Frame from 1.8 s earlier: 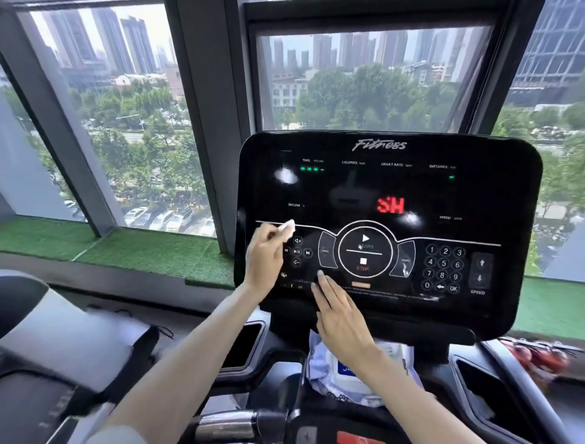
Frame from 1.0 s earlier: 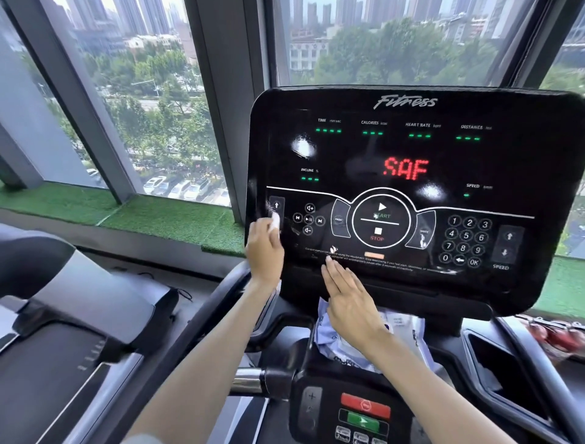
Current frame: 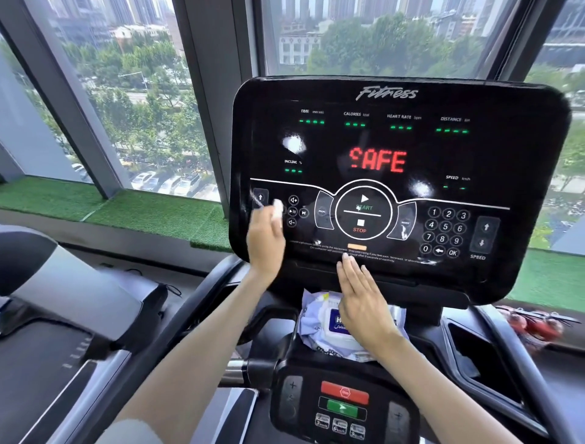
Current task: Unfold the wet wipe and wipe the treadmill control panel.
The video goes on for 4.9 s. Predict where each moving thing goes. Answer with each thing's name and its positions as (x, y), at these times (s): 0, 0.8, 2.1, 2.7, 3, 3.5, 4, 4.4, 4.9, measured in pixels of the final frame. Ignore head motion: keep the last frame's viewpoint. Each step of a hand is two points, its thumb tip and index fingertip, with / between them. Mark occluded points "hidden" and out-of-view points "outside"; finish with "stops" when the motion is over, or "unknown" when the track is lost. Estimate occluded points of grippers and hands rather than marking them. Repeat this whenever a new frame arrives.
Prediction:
white wet wipe: (277, 209) (321, 207) (330, 207) (335, 233) (272, 222) (293, 221) (380, 253) (378, 251) (347, 176)
left hand: (272, 217)/(273, 215) (311, 220)/(316, 207) (311, 217)/(333, 204) (324, 249)/(333, 229) (273, 240)/(267, 222) (292, 232)/(287, 218) (354, 256)/(382, 246) (348, 250)/(378, 247) (331, 204)/(348, 175)
right hand: (348, 295)/(347, 265) (348, 306)/(345, 272) (373, 307)/(371, 268) (372, 309)/(370, 276) (372, 308)/(369, 276) (372, 309)/(371, 274) (391, 302)/(391, 266) (394, 295)/(400, 266) (393, 295)/(401, 269)

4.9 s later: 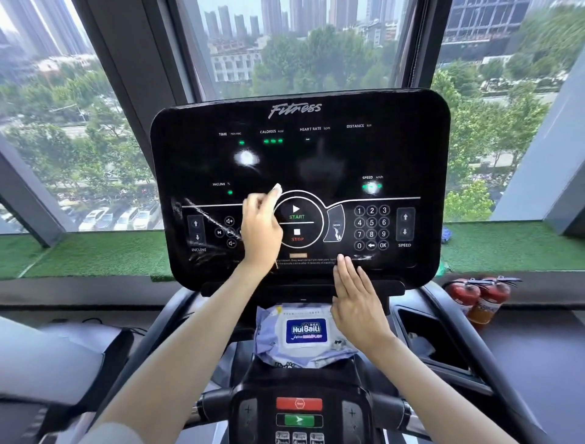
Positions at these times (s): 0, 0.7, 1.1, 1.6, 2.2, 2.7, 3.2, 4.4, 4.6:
white wet wipe: (277, 190) (292, 180) (307, 176) (358, 244) (342, 218) (343, 257) (377, 256) (382, 258) (364, 176)
left hand: (267, 219)/(277, 189) (280, 204)/(292, 176) (299, 202)/(308, 173) (342, 250)/(363, 240) (322, 237)/(348, 217) (311, 258)/(341, 252) (350, 251)/(372, 250) (348, 254)/(382, 252) (337, 200)/(366, 174)
right hand: (338, 296)/(344, 269) (336, 300)/(343, 269) (351, 299)/(352, 270) (374, 309)/(370, 276) (371, 308)/(368, 279) (373, 315)/(367, 278) (388, 308)/(378, 280) stops

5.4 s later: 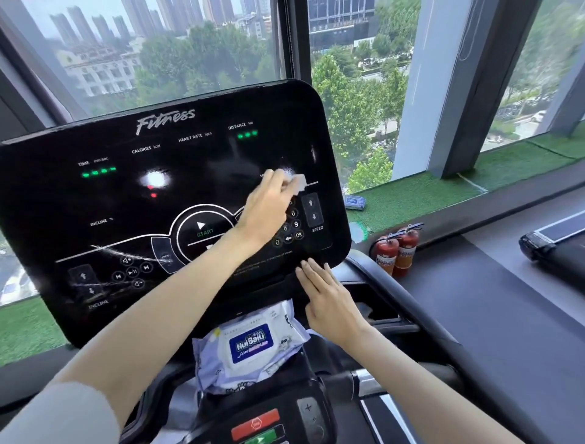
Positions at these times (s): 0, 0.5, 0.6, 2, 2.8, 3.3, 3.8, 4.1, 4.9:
white wet wipe: (298, 182) (320, 189) (330, 249) (237, 179) (226, 244) (179, 257) (78, 232) (111, 156) (320, 163)
left hand: (270, 205)/(294, 187) (301, 202)/(316, 192) (310, 243)/(324, 244) (217, 203)/(239, 180) (206, 260)/(225, 237) (160, 276)/(174, 247) (85, 262)/(65, 224) (127, 186)/(102, 143) (293, 181)/(316, 156)
right hand: (315, 301)/(302, 275) (323, 297)/(301, 263) (321, 299)/(301, 265) (309, 291)/(303, 283) (265, 287)/(248, 255) (246, 283)/(229, 252) (246, 277)/(227, 244) (268, 257)/(252, 224) (336, 271)/(328, 241)

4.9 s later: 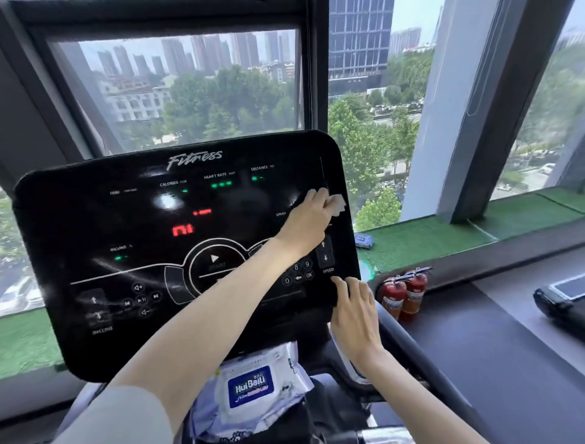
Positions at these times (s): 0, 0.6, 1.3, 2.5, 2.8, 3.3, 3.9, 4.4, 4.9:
white wet wipe: (335, 205) (340, 291) (288, 308) (162, 297) (67, 326) (136, 283) (137, 282) (243, 205) (308, 155)
left hand: (308, 220)/(332, 198) (320, 294)/(329, 295) (270, 316)/(281, 317) (149, 313)/(159, 296) (70, 344)/(76, 330) (131, 303)/(137, 280) (136, 293)/(139, 283) (241, 221)/(240, 204) (290, 168)/(302, 153)
right hand: (345, 313)/(338, 282) (347, 324)/(344, 314) (309, 334)/(302, 319) (222, 355)/(207, 334) (233, 345)/(217, 322) (259, 322)/(244, 297) (269, 311)/(254, 286) (301, 271)/(291, 241) (326, 244)/(317, 214)

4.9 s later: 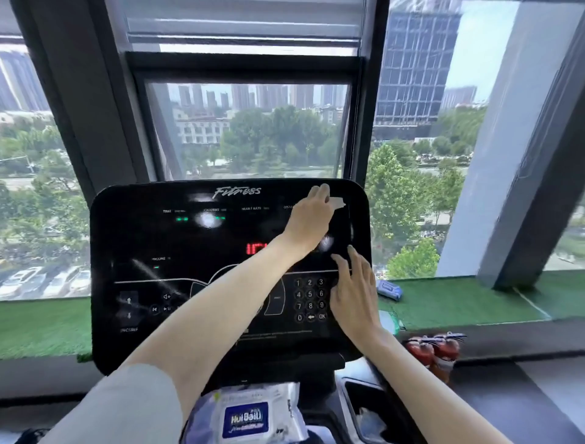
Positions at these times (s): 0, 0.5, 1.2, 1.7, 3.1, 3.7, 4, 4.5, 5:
white wet wipe: (336, 203) (349, 246) (302, 275) (295, 256) (328, 255) (274, 246) (207, 247) (215, 288) (262, 271)
left hand: (318, 213)/(332, 201) (336, 246)/(344, 247) (299, 261)/(297, 249) (294, 258)/(293, 250) (311, 273)/(332, 260) (259, 265)/(278, 247) (204, 265)/(211, 243) (196, 299)/(216, 281) (245, 277)/(265, 271)
right hand: (342, 290)/(337, 259) (351, 294)/(348, 267) (308, 271)/(311, 272) (325, 246)/(296, 256) (361, 303)/(358, 272) (323, 308)/(320, 268) (281, 319)/(269, 274) (267, 327)/(257, 281) (280, 326)/(273, 287)

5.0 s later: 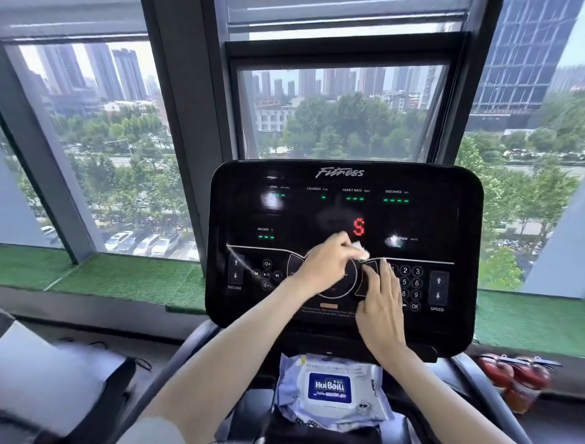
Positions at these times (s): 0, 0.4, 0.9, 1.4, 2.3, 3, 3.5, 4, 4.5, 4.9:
white wet wipe: (359, 251) (290, 247) (276, 275) (312, 240) (447, 293) (448, 318) (439, 296) (462, 329) (448, 299) (457, 322)
left hand: (341, 255)/(362, 252) (292, 262)/(295, 244) (279, 285)/(274, 273) (310, 248)/(313, 235) (431, 305)/(453, 301) (432, 329)/(447, 319) (426, 301)/(440, 291) (459, 321)/(464, 310) (437, 299)/(442, 300) (446, 318)/(448, 317)
right hand: (373, 306)/(369, 268) (385, 326)/(378, 292) (401, 332)/(388, 297) (440, 333)/(427, 297) (479, 347)/(468, 308) (490, 372)/(488, 343) (499, 374)/(486, 345) (473, 321)/(477, 320) (475, 345)/(467, 330) (480, 357)/(470, 331)

